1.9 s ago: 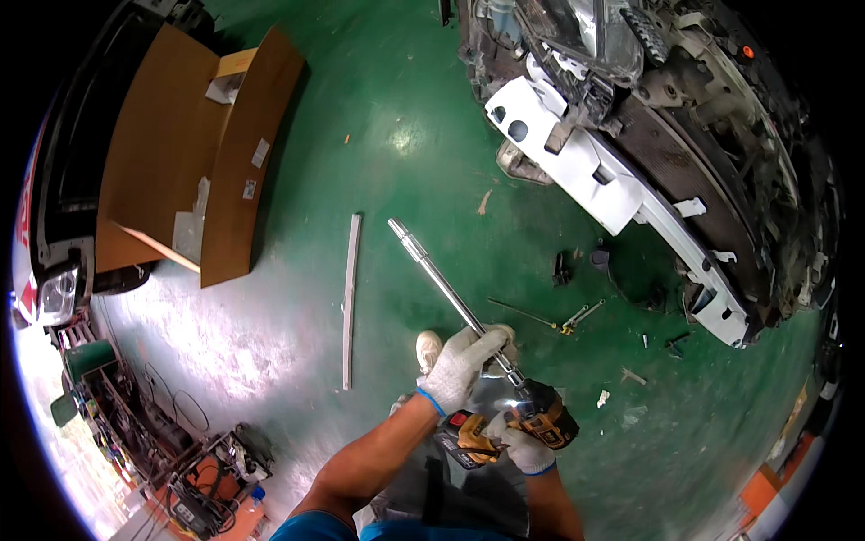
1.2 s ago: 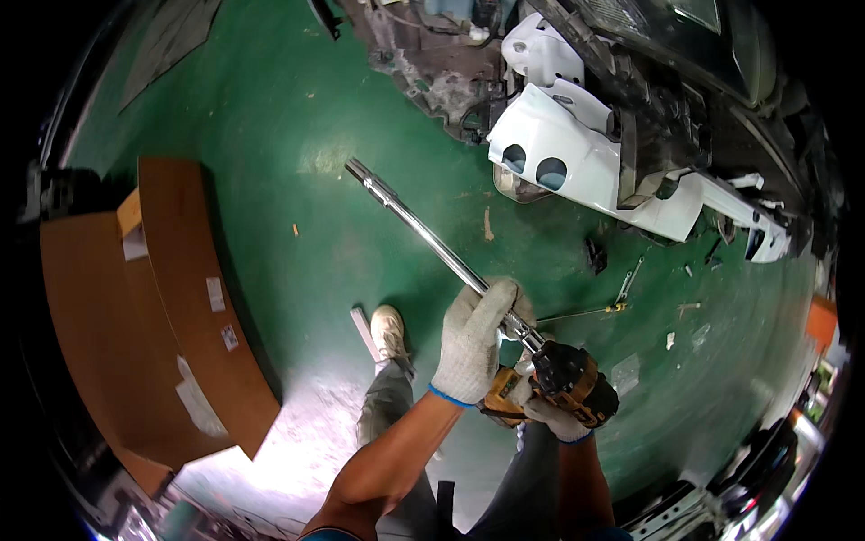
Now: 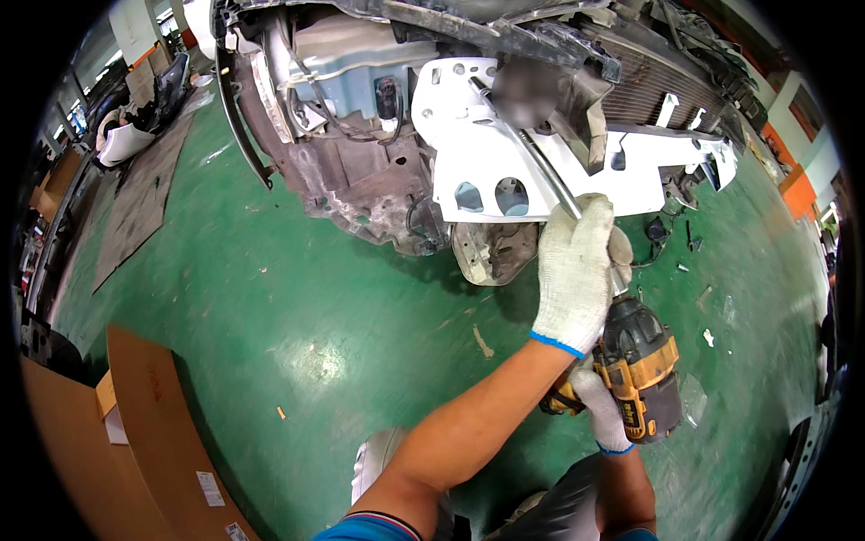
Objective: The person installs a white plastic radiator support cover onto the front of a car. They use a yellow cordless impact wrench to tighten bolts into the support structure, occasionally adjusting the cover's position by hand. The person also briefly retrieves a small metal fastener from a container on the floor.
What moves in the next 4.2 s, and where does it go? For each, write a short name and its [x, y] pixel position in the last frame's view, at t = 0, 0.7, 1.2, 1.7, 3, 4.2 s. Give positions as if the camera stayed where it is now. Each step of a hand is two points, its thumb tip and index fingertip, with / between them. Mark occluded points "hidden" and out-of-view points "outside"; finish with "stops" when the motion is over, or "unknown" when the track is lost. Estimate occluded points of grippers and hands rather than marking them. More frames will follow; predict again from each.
yellow cordless impact wrench with extension bar: [632, 354] [626, 339] [611, 345] [622, 342] [613, 346] [598, 337]
left hand: [605, 201]/[610, 211] [591, 181]/[600, 195] [562, 176]/[591, 165] [555, 140]/[582, 143] [550, 137]/[572, 174] [549, 141]/[563, 147]
right hand: [576, 375]/[585, 350] [564, 365]/[582, 334] [619, 337]/[623, 306] [573, 365]/[600, 317] [607, 343]/[608, 309] [593, 337]/[596, 313]

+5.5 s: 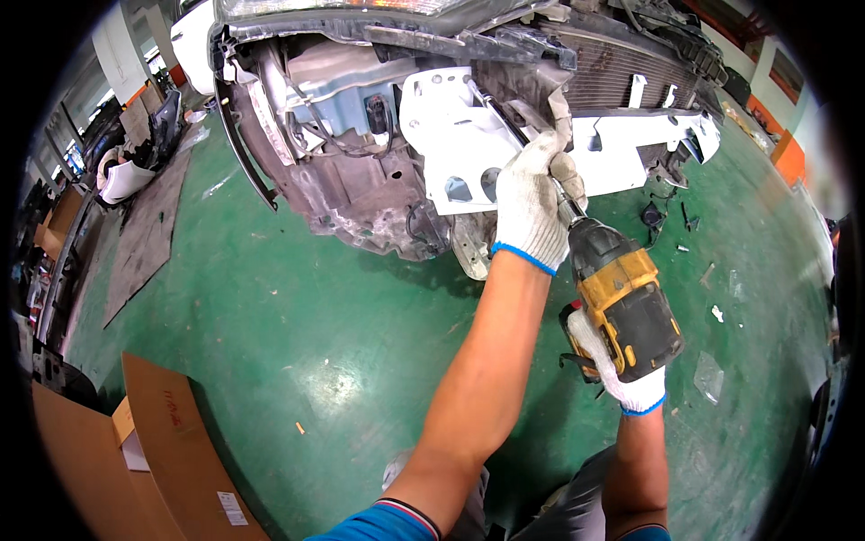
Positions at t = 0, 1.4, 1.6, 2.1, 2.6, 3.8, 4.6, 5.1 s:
yellow cordless impact wrench with extension bar: [616, 281] [631, 274] [635, 275] [638, 277] [629, 275] [614, 265] [598, 257] [642, 305]
left hand: [555, 134]/[564, 140] [554, 129]/[568, 149] [561, 130]/[573, 154] [570, 134]/[575, 158] [563, 136]/[568, 160] [557, 144]/[565, 161] [555, 136]/[567, 156] [595, 172]/[603, 189]
right hand: [579, 329]/[587, 307] [585, 318]/[596, 293] [589, 318]/[604, 288] [596, 316]/[615, 281] [587, 309]/[595, 285] [575, 303]/[581, 287] [563, 312]/[571, 284] [577, 339]/[586, 307]

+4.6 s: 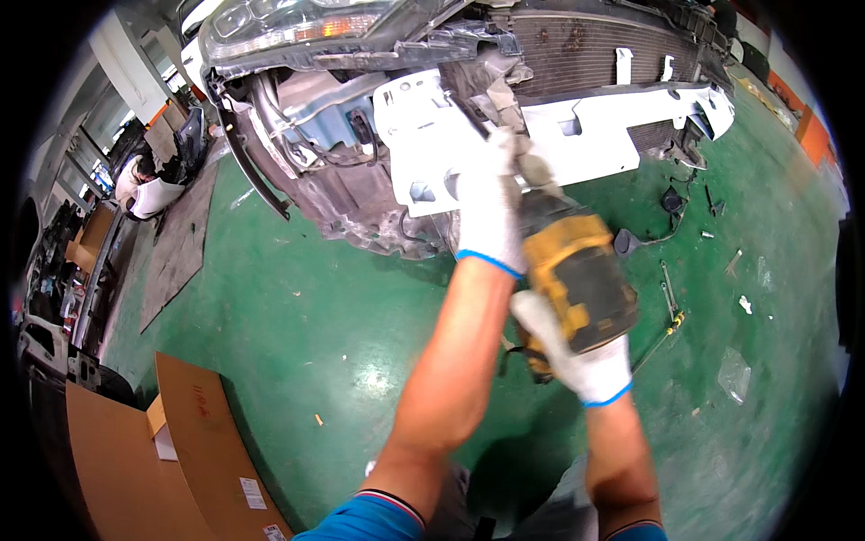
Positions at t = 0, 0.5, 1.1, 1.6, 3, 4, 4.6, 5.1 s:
yellow cordless impact wrench with extension bar: [568, 250] [619, 303] [609, 426] [609, 445] [574, 384] [546, 322] stops
left hand: [509, 127]/[530, 146] [545, 159]/[564, 177] [562, 346]/[574, 349] [568, 350]/[584, 355] [522, 280]/[542, 281] [480, 220]/[501, 225] stops
right hand: [531, 310]/[541, 280] [555, 337]/[564, 304] [576, 425]/[577, 407] [571, 456]/[578, 440] [541, 400]/[541, 392] [514, 353]/[525, 327] [521, 348]/[528, 322] [511, 348]/[522, 320]

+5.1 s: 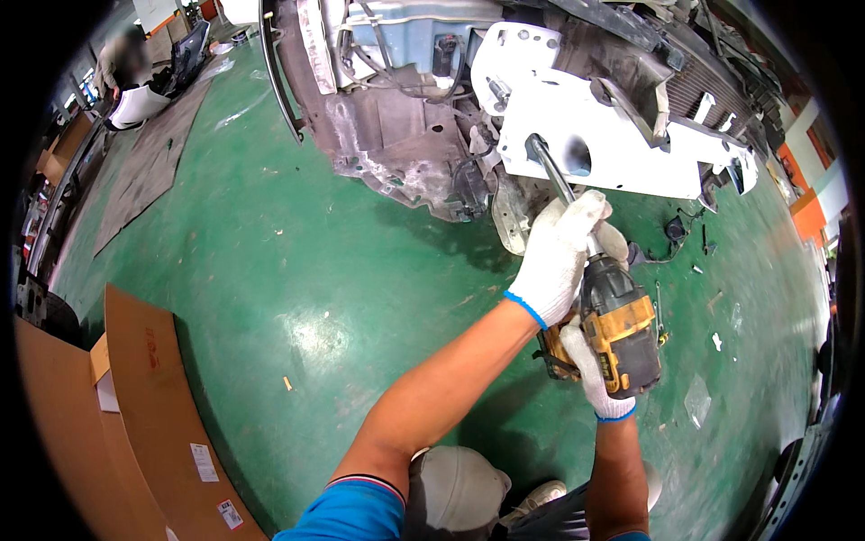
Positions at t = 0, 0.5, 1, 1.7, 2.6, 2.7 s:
yellow cordless impact wrench with extension bar: [619, 319] [609, 319] [610, 325] [670, 411] [607, 370] [606, 363]
left hand: [595, 197]/[604, 211] [590, 184]/[600, 201] [586, 192]/[597, 206] [651, 264]/[655, 279] [599, 275]/[602, 285] [599, 269]/[602, 280]
right hand: [564, 339]/[576, 312] [562, 335]/[572, 314] [558, 348]/[568, 329] [621, 412]/[637, 391] [559, 380]/[564, 371] [559, 374]/[563, 367]

